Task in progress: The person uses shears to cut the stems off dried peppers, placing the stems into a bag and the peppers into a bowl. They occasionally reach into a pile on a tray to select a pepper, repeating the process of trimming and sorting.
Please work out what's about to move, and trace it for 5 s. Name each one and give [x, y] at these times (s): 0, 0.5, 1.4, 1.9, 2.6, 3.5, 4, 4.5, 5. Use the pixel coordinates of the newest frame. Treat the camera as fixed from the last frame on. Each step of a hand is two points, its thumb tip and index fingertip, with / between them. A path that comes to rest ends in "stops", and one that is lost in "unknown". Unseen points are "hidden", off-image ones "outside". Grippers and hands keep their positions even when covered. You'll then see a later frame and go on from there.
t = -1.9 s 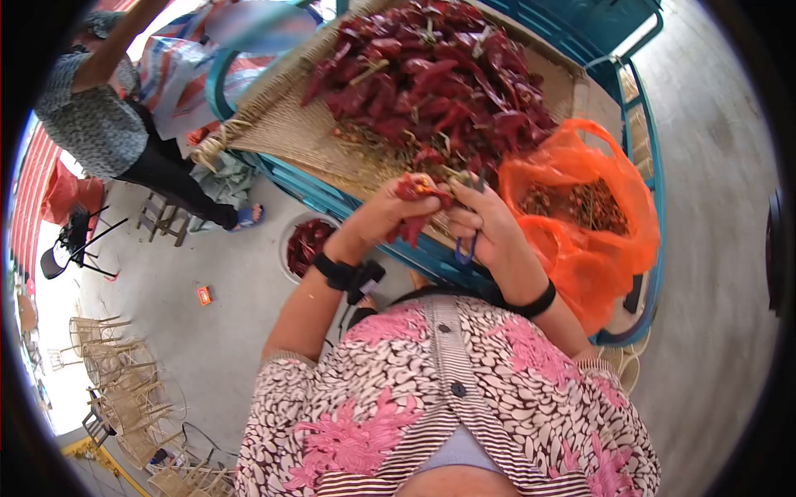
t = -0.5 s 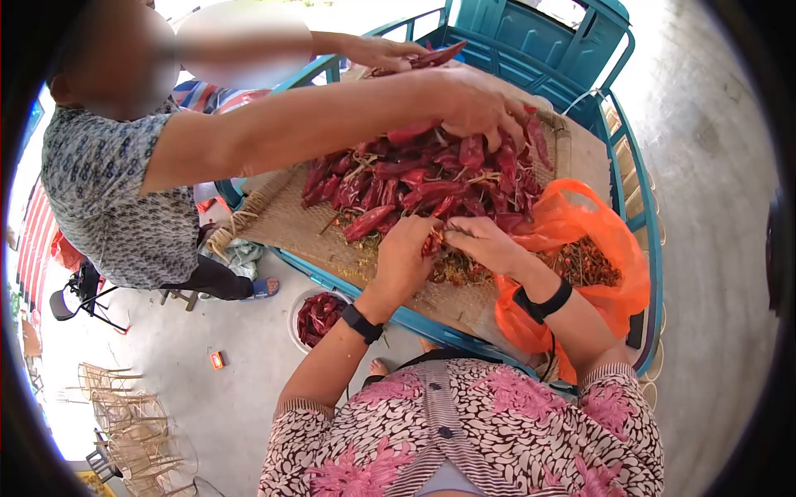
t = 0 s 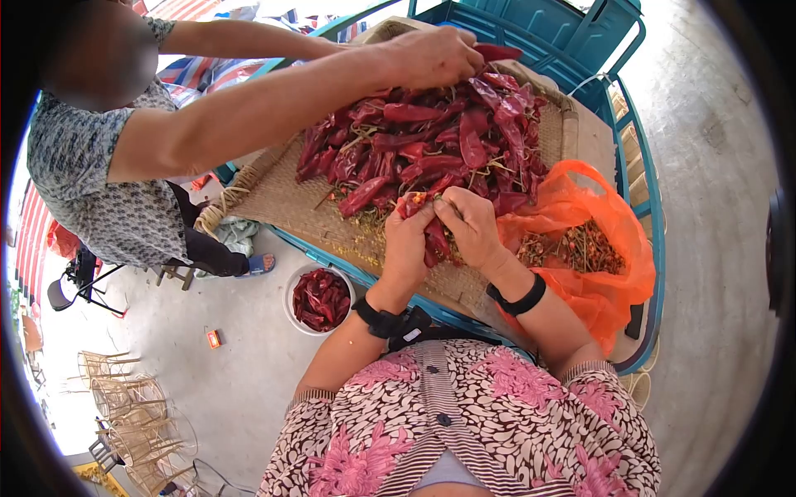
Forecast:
small blue-handled shears: [451, 209] [465, 224] [511, 240] [450, 222] [436, 236] [444, 292] [512, 276] [611, 258] [546, 262]
bunch of dried red peppers: [424, 221] [423, 233] [354, 252] [354, 262] [391, 245] [380, 291] [408, 293] [301, 305] hidden
left hand: [429, 201]/[432, 195] [430, 200]/[436, 207] [360, 236]/[361, 227] [365, 244]/[355, 238] [412, 239]/[403, 229] [398, 287]/[407, 278] [428, 283]/[427, 274] [312, 307]/[302, 304] [292, 301]/[298, 306]
right hand: [438, 204]/[449, 208] [453, 200]/[458, 218] [500, 198]/[495, 197] [444, 226]/[449, 214] [421, 245]/[420, 224] [420, 273]/[422, 274] [490, 257]/[485, 258] [602, 252]/[607, 237] [534, 256]/[532, 245]

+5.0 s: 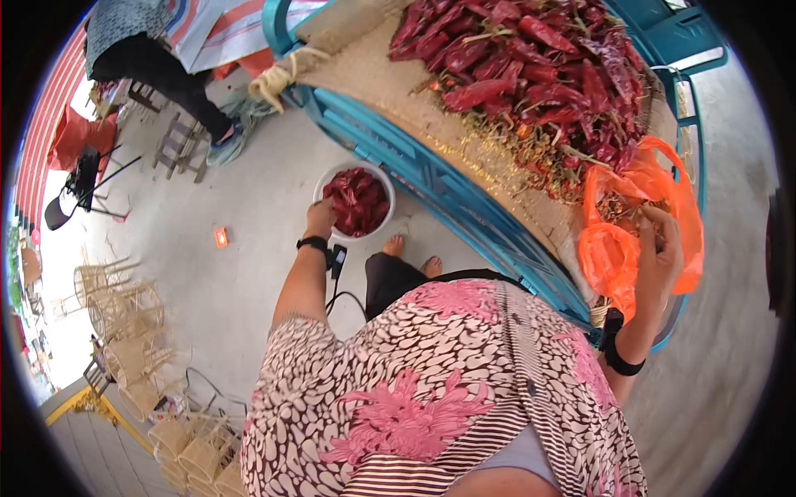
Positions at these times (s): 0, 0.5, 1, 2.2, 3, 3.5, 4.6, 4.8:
small blue-handled shears: [654, 230] [610, 104] [602, 159] [573, 202] [607, 230] [661, 225] [613, 189] [608, 208]
bunch of dried red peppers: hidden hidden [577, 138] [539, 172] [554, 215] [479, 98] [549, 174] [543, 173]
left hand: [330, 199]/[335, 204] [448, 221]/[468, 201] [574, 156]/[554, 99] [552, 173]/[550, 179] [569, 240]/[565, 212] [487, 99]/[476, 77] [565, 161]/[562, 132] [562, 180]/[562, 155]
right hand: [646, 220]/[646, 208] [605, 115]/[615, 103] [591, 154]/[602, 135] [560, 186]/[575, 183] [613, 184]/[606, 186] [654, 219]/[662, 210] [590, 183]/[589, 157] [592, 182]/[584, 157]

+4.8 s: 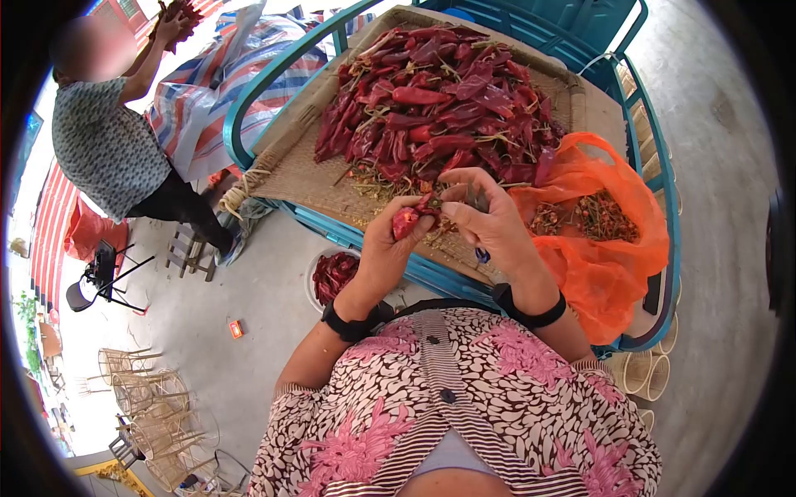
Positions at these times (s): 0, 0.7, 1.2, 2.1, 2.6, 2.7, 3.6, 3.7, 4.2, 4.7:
small blue-handled shears: [480, 224] [451, 222] [451, 224] [454, 234] [460, 223] [455, 218] [459, 234] [462, 232] [498, 203] [489, 216]
bunch of dried red peppers: [410, 219] [406, 221] [412, 231] [422, 235] [414, 220] [415, 217] [415, 231] [416, 228] [411, 219] [452, 198]
left hand: [428, 218]/[426, 197] [422, 217]/[414, 197] [415, 232]/[420, 211] [430, 231]/[430, 216] [428, 214]/[424, 201] [430, 212]/[426, 198] [425, 223]/[428, 211] [427, 222]/[429, 210] [433, 222]/[426, 208] [454, 200]/[448, 179]
right hand: [448, 209]/[443, 191] [440, 232]/[451, 222] [445, 234]/[452, 226] [458, 227]/[451, 245] [454, 228]/[455, 229] [451, 225]/[453, 232] [459, 214]/[450, 238] [461, 212]/[454, 234] [496, 193]/[489, 195] [488, 221]/[503, 201]

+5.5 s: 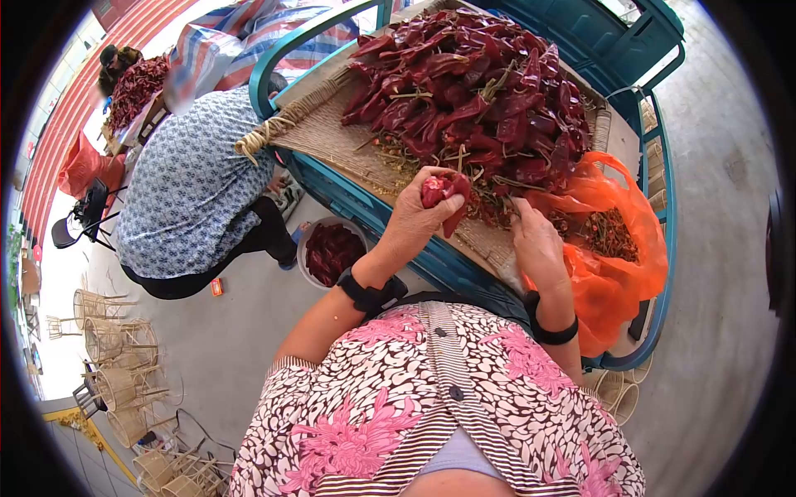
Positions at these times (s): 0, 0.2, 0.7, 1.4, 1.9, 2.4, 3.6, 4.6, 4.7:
small blue-handled shears: [515, 209] [525, 202] [519, 205] [504, 219] [564, 213] [620, 227] [548, 194] [527, 200] [521, 207]
bunch of dried red peppers: [442, 196] [448, 207] [457, 213] [443, 216] [398, 217] [320, 244] hidden hidden hidden
left hand: [462, 199]/[455, 175] [468, 214]/[462, 197] [475, 221]/[468, 201] [471, 230]/[468, 225] [420, 231]/[418, 216] [327, 257]/[319, 242] [492, 202]/[508, 161] [494, 210]/[494, 201] [490, 210]/[488, 204]
right hand: [518, 214]/[516, 201] [504, 202]/[498, 193] [488, 204]/[486, 201] [493, 202]/[487, 212] [548, 203]/[548, 205] [610, 227]/[617, 216] [532, 190]/[537, 175] [499, 197]/[505, 186] [493, 198]/[500, 188]

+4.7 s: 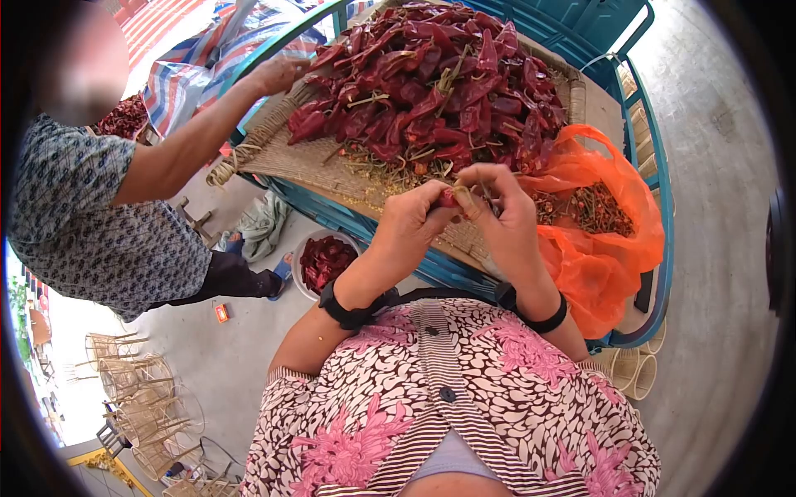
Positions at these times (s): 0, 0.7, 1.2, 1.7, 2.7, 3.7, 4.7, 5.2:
small blue-handled shears: [493, 199] [487, 218] [599, 206] [516, 201] [536, 170] [501, 191] [470, 171] [480, 193]
bunch of dried red peppers: [444, 201] [454, 236] [372, 195] [400, 191] [454, 183] [429, 181] [407, 189] [410, 187]
left hand: [458, 207]/[457, 201] [453, 245]/[459, 229] [392, 197]/[380, 189] [312, 270]/[309, 265] [475, 180]/[478, 172] [447, 175]/[448, 164] [433, 192]/[434, 188] [434, 179]/[432, 184]
right hand: [459, 194]/[466, 182] [474, 195]/[466, 196] [599, 213]/[601, 197] [510, 204]/[506, 189] [518, 162]/[530, 163] [476, 178]/[479, 173] [451, 161]/[447, 164] [449, 182]/[454, 179]

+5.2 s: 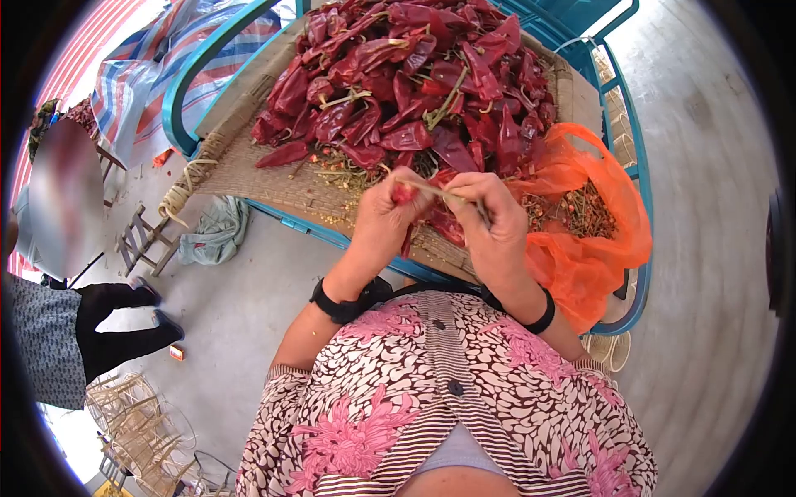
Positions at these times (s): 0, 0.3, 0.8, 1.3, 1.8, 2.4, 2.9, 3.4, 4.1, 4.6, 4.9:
small blue-handled shears: [484, 211] [579, 223] [532, 227] [529, 221] [483, 223] [498, 203] [608, 200] [624, 278] hidden hidden hidden
orange plastic bag of stems: [585, 226] [585, 226] [585, 226] [585, 226] [585, 226] [585, 226] [585, 226] [588, 234] [608, 243] [602, 238] [608, 248]
bunch of dried red peppers: [405, 199] [393, 195] [462, 238] [458, 206] [440, 193] [435, 209] [425, 224] [539, 263] [564, 350] [561, 221] [560, 216]
left hand: [432, 191]/[429, 195] [420, 183]/[419, 179] [452, 240]/[471, 217] [468, 220]/[473, 189] [456, 200]/[450, 185] [457, 232]/[463, 210] [448, 246]/[445, 235] [539, 280]/[547, 265] [554, 359]/[570, 352] [563, 231]/[563, 215] [581, 212]/[579, 209]
right hand: [451, 198]/[456, 195] [552, 206]/[559, 198] [520, 230]/[521, 221] [509, 212]/[505, 197] [472, 199]/[474, 193] [486, 190]/[474, 198] [595, 187]/[599, 188] [625, 285]/[628, 283] [630, 165]/[632, 153] [628, 196]/[622, 183] [643, 231]/[639, 222]

